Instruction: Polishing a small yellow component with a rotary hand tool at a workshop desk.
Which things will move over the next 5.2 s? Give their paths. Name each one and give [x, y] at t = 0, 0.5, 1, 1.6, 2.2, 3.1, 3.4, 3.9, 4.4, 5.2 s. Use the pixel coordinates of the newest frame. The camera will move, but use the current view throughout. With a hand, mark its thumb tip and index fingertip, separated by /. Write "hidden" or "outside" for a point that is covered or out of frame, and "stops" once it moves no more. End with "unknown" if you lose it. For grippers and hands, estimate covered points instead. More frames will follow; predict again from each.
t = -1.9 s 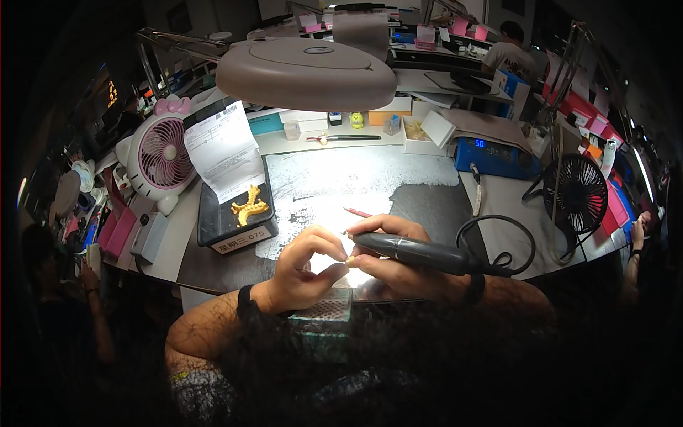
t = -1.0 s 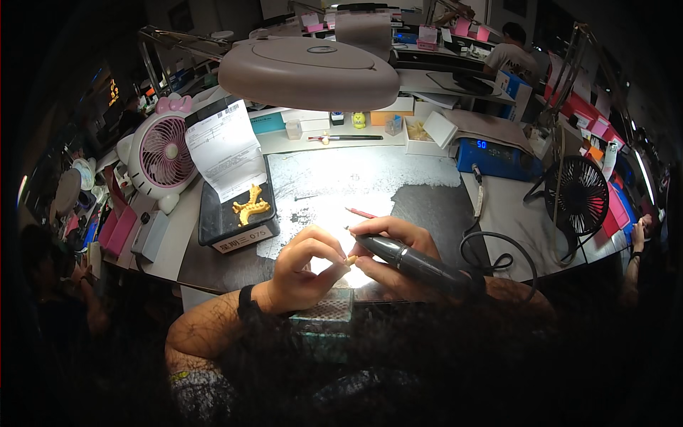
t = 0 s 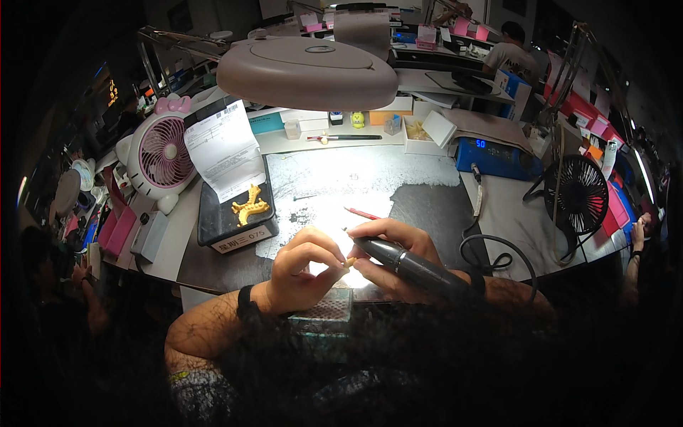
dark gray rotary handpiece: [413, 267] [413, 267] [406, 273] [401, 274] [406, 274] [415, 263] [432, 250] [443, 228] stops
small yellow dental piece: [350, 262] [351, 261] [348, 259] [350, 259] [350, 263] [348, 256] stops
right hand: [358, 265]/[351, 237] [359, 264]/[352, 236] [358, 268]/[354, 237] [351, 273]/[355, 233] [349, 280]/[355, 234] [360, 257]/[361, 222] [365, 243]/[362, 217] [378, 238]/[370, 232] [372, 247]/[370, 239] [373, 245]/[371, 238]

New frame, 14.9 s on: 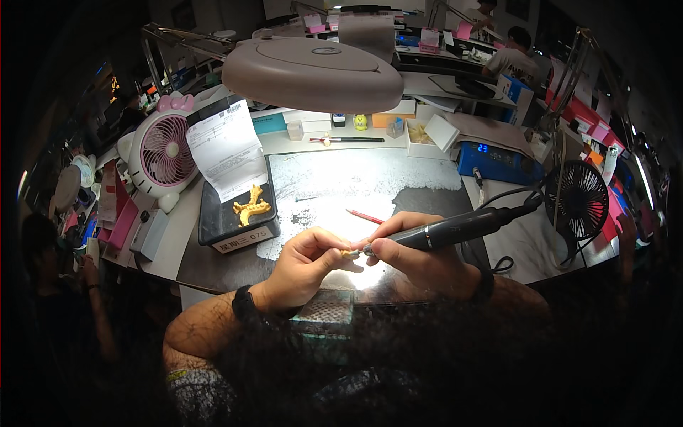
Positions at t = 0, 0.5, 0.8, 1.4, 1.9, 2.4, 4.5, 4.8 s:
dark gray rotary handpiece: [443, 233] [443, 232] [441, 239] [418, 259] stops
right hand: [374, 248]/[371, 244] [373, 248]/[371, 244] [373, 236]/[370, 218] [355, 263]/[352, 236] [359, 259]/[355, 233] [358, 260]/[352, 235] [362, 255]/[360, 228] [362, 256]/[360, 227]

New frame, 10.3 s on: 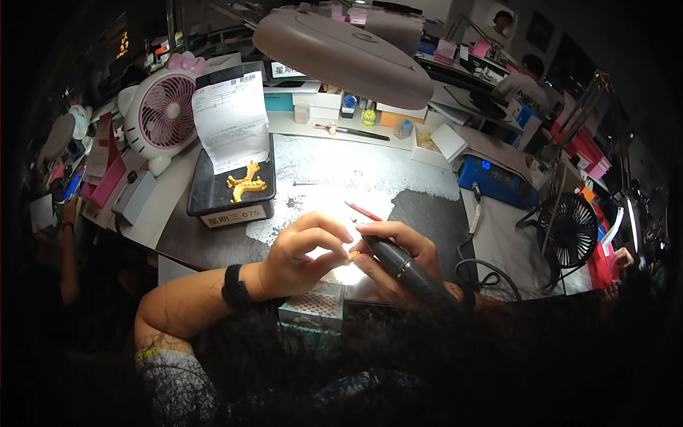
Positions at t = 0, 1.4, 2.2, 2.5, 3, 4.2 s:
dark gray rotary handpiece: [411, 274] [403, 274] [413, 267] [408, 267] [412, 267] [445, 237]
small yellow dental piece: [353, 255] [355, 259] [348, 246] [347, 243] [349, 245] [346, 241]
left hand: [346, 260]/[346, 253] [343, 267]/[358, 254] [338, 246]/[345, 243] [335, 241]/[342, 239] [338, 243]/[346, 241] [334, 238]/[343, 237]
right hand: [357, 259]/[361, 231] [351, 274]/[362, 225] [365, 251]/[371, 218] [360, 253]/[366, 220] [363, 251]/[368, 220] [383, 238]/[377, 233]

